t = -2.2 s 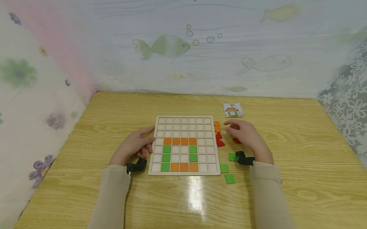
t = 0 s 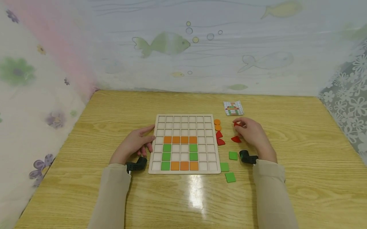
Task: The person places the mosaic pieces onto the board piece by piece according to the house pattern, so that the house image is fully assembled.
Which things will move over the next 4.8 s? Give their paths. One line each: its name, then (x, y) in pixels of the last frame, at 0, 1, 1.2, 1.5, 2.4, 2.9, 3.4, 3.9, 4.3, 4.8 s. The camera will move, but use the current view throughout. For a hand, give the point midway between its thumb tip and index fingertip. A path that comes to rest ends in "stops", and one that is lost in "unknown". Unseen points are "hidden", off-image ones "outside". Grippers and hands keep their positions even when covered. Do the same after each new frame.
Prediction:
red quarter-circle tile: (237, 123) (210, 129) (206, 129) (193, 132) (163, 136) (159, 139) stops
right hand: (232, 125) (208, 129) (202, 129) (192, 132) (161, 134) (158, 136) (158, 139) (156, 135) (162, 135) (173, 140)

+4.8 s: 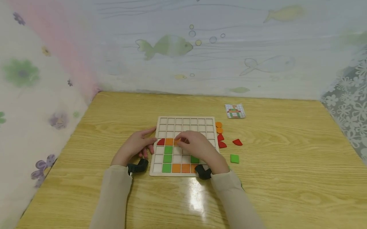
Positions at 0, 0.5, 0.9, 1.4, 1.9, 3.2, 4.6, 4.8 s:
red quarter-circle tile: (222, 145) hidden hidden hidden (221, 142) (218, 140) (202, 141) (202, 142)
right hand: (174, 142) (190, 145) (202, 141) (215, 141) (219, 144) (214, 135) (200, 139) (200, 140)

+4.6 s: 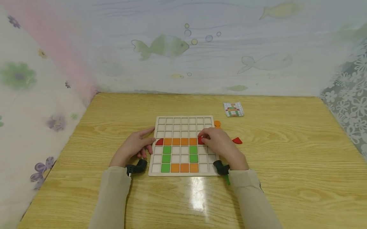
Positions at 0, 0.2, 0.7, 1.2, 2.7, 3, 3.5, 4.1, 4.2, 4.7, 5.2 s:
green square tile: (228, 180) (228, 180) (228, 180) (228, 180) (228, 180) (228, 180) (228, 180) (230, 179) (229, 177) (229, 173) (229, 168)
right hand: (199, 139) (198, 139) (198, 140) (198, 139) (213, 146) (216, 151) (220, 171) (224, 183) (224, 181) (225, 176) (224, 171)

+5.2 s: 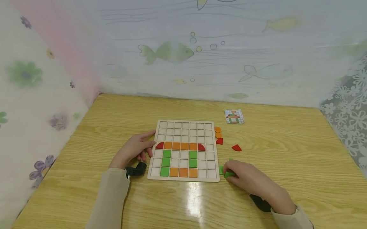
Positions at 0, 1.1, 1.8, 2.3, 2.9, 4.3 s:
green square tile: (229, 174) (225, 171) (217, 168) (206, 166) (194, 160) (184, 140)
right hand: (223, 177) (219, 173) (211, 170) (202, 168) (193, 159) (182, 140)

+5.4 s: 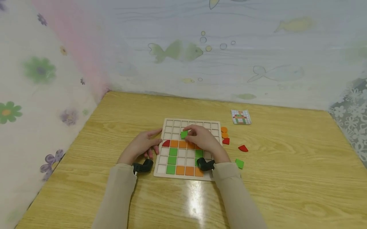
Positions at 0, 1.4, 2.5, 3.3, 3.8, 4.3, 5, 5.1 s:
right hand: (182, 134) (185, 132) (188, 141) (207, 153) (219, 159) (228, 167) stops

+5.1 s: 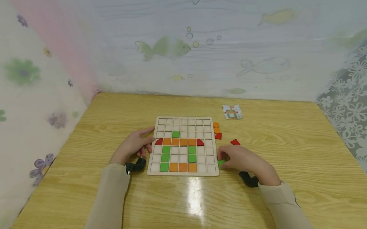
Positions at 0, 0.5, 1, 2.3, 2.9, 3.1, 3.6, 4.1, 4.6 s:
green square tile: (221, 163) (221, 157) (224, 151) (202, 150) (194, 146) (192, 143) (190, 138) (186, 134) (184, 135)
right hand: (219, 164) (217, 160) (219, 155) (201, 151) (192, 146) (190, 143) (188, 138) (184, 134) (182, 134)

